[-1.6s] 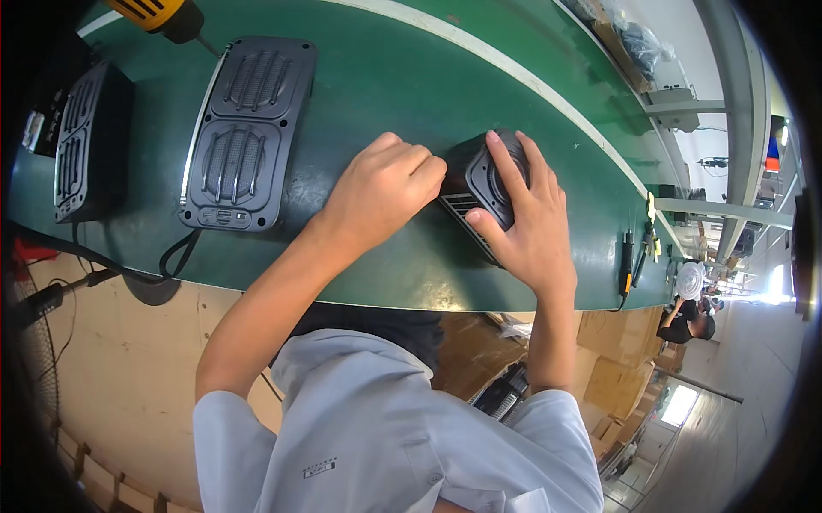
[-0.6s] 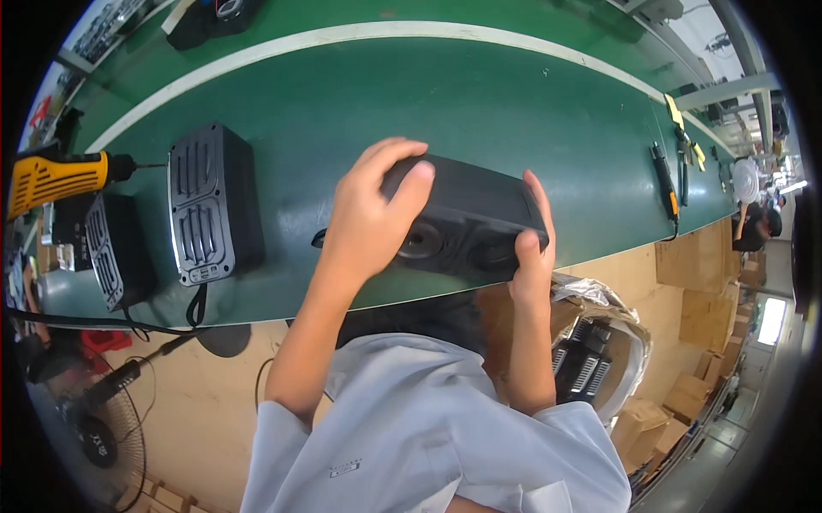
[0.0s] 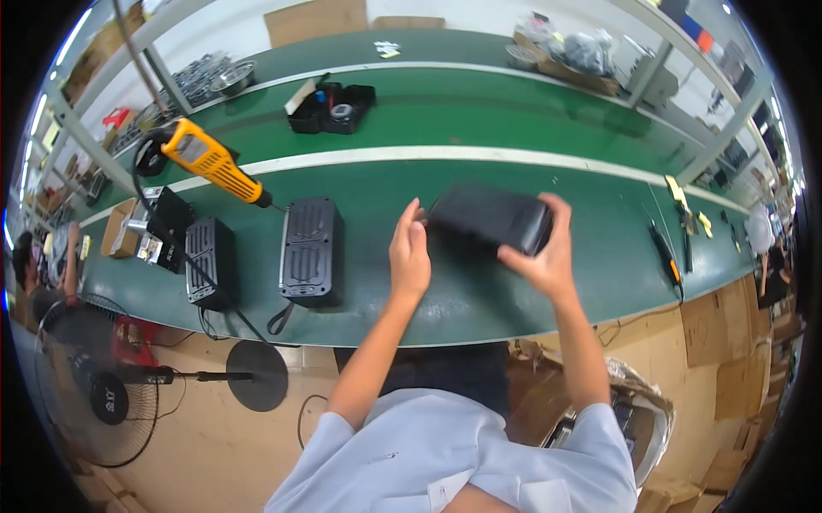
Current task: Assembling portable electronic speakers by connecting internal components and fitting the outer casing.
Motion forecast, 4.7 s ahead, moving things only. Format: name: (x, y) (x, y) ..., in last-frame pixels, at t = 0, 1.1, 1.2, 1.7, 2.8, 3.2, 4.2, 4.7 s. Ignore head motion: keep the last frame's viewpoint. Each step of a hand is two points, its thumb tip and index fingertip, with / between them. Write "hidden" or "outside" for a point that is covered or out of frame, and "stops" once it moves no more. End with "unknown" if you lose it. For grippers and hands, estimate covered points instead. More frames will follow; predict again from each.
black portable speaker: (491, 221) (544, 121) stops
black portable speaker: (330, 108) (332, 106) (336, 105) (346, 106) (478, 279) (506, 269) (482, 277) (461, 286)
left hand: (421, 224)/(421, 205) (463, 267)/(460, 246) (462, 264)/(459, 245) (478, 264)/(482, 248) (465, 217)/(453, 212) (448, 202)/(448, 193) (455, 274)/(474, 277) (442, 257)/(459, 252)
right hand: (503, 245)/(541, 196) (359, 96)/(373, 96) (361, 96)/(374, 96) (372, 100)/(387, 96) (480, 294)/(486, 283) (542, 218)/(516, 222) (530, 263)/(528, 220) (497, 285)/(523, 236)

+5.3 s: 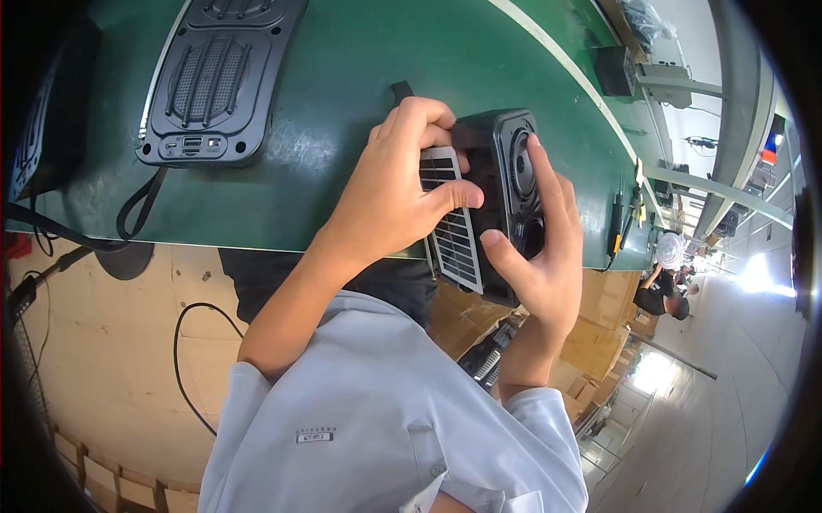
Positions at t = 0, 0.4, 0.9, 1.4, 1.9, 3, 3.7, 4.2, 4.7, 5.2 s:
black portable speaker: (488, 205) (487, 209) (487, 207) (491, 201) (486, 190) (475, 175) (485, 180) (477, 173) (470, 178) (472, 177)
left hand: (485, 201)/(447, 121) (481, 200)/(442, 118) (477, 199)/(438, 115) (488, 210)/(442, 105) (410, 149)/(422, 113) (411, 152)/(416, 144) (407, 159)/(417, 144) (378, 101)/(380, 93) (436, 194)/(419, 128) (437, 178)/(419, 130)
right hand: (485, 239)/(535, 137) (484, 239)/(533, 141) (479, 235)/(533, 141) (482, 232)/(540, 137) (488, 241)/(528, 137) (451, 196)/(452, 116) (470, 197)/(466, 110) (459, 193)/(460, 111) (456, 197)/(455, 115) (452, 195)/(460, 107)

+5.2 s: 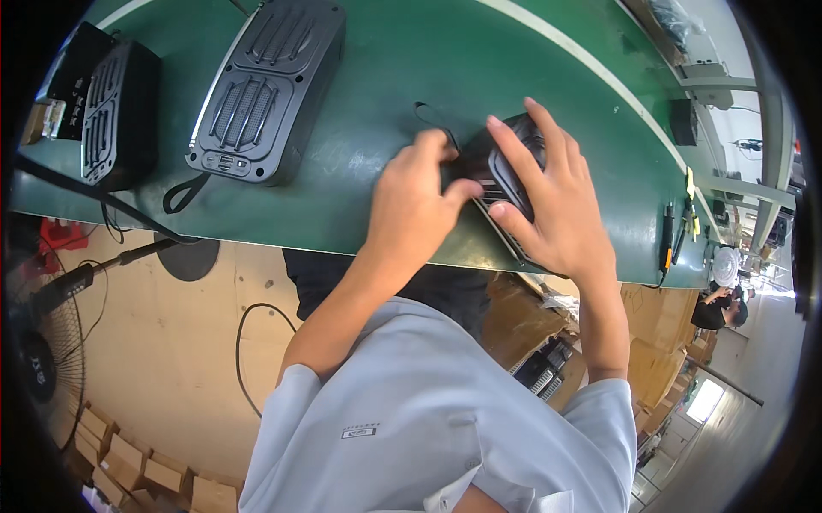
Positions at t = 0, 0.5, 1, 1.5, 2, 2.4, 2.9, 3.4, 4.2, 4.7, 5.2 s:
black portable speaker: (509, 190) (511, 183) (502, 182) (505, 184) (502, 185) (501, 186) (512, 186) (514, 222) (464, 238) (516, 154) (585, 17)
left hand: (480, 192)/(460, 148) (445, 168)/(459, 157) (438, 170)/(442, 159) (435, 174)/(429, 156) (436, 177)/(431, 154) (451, 168)/(451, 164) (445, 132)/(447, 115) (545, 161)/(544, 145) (502, 255)/(481, 175) (467, 181)/(437, 120) (461, 211)/(457, 166)
right hand: (491, 206)/(491, 126) (497, 206)/(502, 122) (495, 205)/(501, 123) (495, 204)/(500, 125) (495, 207)/(501, 125) (496, 205)/(499, 127) (532, 198)/(542, 114) (605, 216)/(587, 193) (582, 296)/(592, 208) (568, 220)/(627, 163) (573, 2)/outside

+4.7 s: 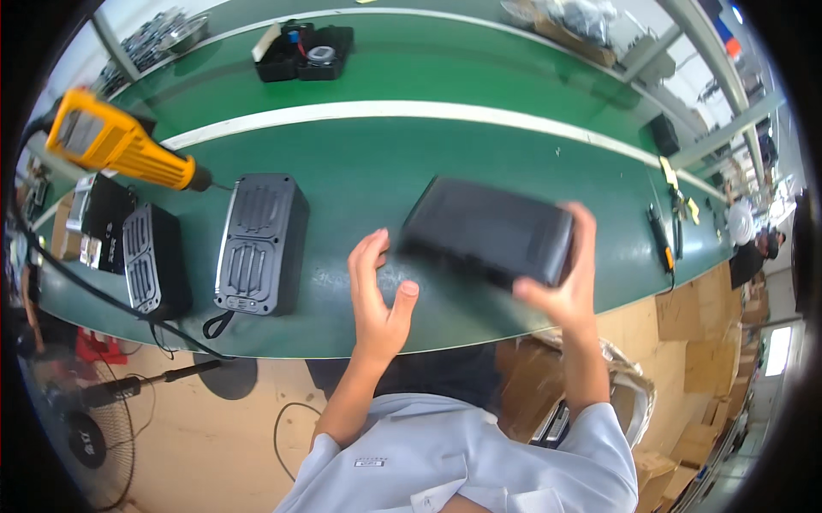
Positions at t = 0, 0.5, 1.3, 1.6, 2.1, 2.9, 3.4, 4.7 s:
black portable speaker: (485, 233) (492, 51) (552, 110) stops
black portable speaker: (303, 53) (303, 53) (303, 53) (337, 43) (357, 43) (488, 263) (495, 266) (517, 280)
left hand: (414, 283)/(385, 240) (430, 304)/(416, 269) (421, 307)/(420, 287) (423, 304)/(424, 289) (415, 303)/(420, 295) (401, 292)/(409, 301) (458, 201)/(441, 196) (468, 265)/(477, 261)
right hand: (512, 282)/(561, 205) (488, 67)/(497, 35) (392, 25)/(402, 18) (325, 46)/(344, 35) (363, 50)/(373, 46) (499, 274)/(501, 257) (552, 253)/(554, 232) (552, 268)/(539, 217)

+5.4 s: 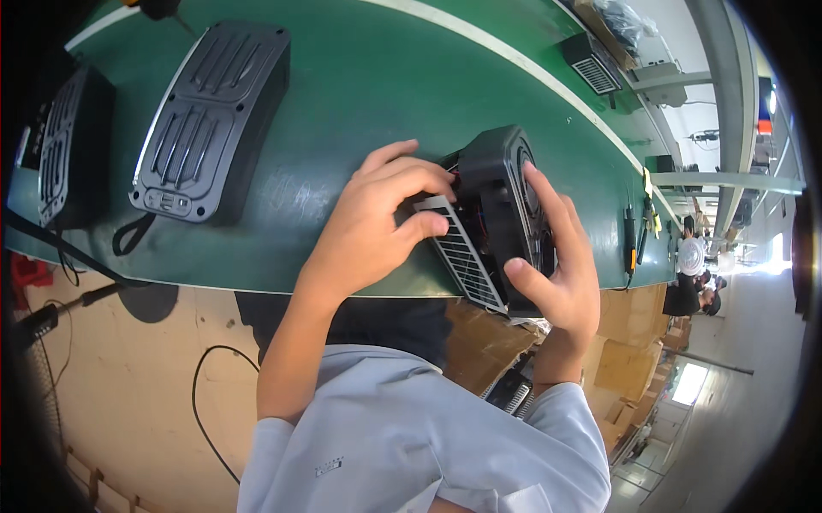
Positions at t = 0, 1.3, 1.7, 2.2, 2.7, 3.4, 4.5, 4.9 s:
black portable speaker: (493, 224) (483, 228) (483, 224) (485, 226) (482, 221) (486, 216) (482, 205) (470, 206)
left hand: (441, 219)/(440, 195) (445, 209)/(433, 195) (444, 213)/(432, 195) (447, 219)/(437, 199) (420, 195)/(429, 176) (419, 202)/(420, 195) (412, 203)/(415, 203) (400, 219)/(405, 218)
right hand: (509, 265)/(530, 168) (491, 270)/(515, 176) (493, 274)/(518, 176) (487, 277)/(511, 178) (492, 274)/(513, 177) (500, 275)/(502, 187) (478, 249)/(472, 166) (454, 263)/(460, 174)

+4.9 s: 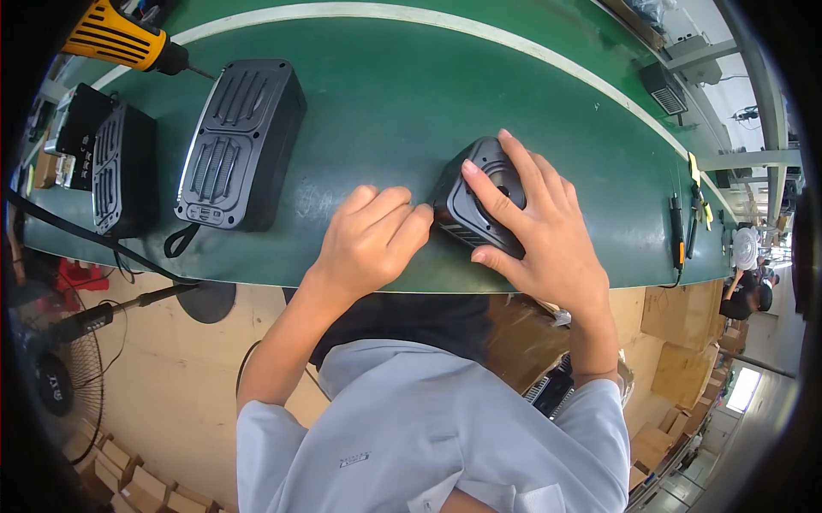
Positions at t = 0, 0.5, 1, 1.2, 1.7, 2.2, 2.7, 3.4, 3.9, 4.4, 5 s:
black portable speaker: (483, 201) (485, 199) (484, 201) (486, 201) (486, 203) (485, 203) (485, 204) (501, 221) (500, 244) (501, 264) (493, 101)
left hand: (418, 219)/(420, 217) (415, 214)/(420, 201) (408, 212)/(412, 204) (412, 220)/(413, 212) (422, 223)/(425, 213) (428, 224)/(426, 213) (422, 213)/(421, 211) (477, 122)/(479, 104) (485, 195)/(466, 164) (461, 296)/(423, 188) (387, 233)/(344, 191)
right hand: (472, 259)/(467, 172) (473, 262)/(468, 173) (482, 260)/(469, 172) (481, 263)/(474, 171) (476, 270)/(473, 175) (476, 269)/(473, 173) (477, 267)/(474, 180) (587, 218)/(580, 141) (581, 232)/(565, 208) (573, 309)/(573, 220) (515, 153)/(521, 53)

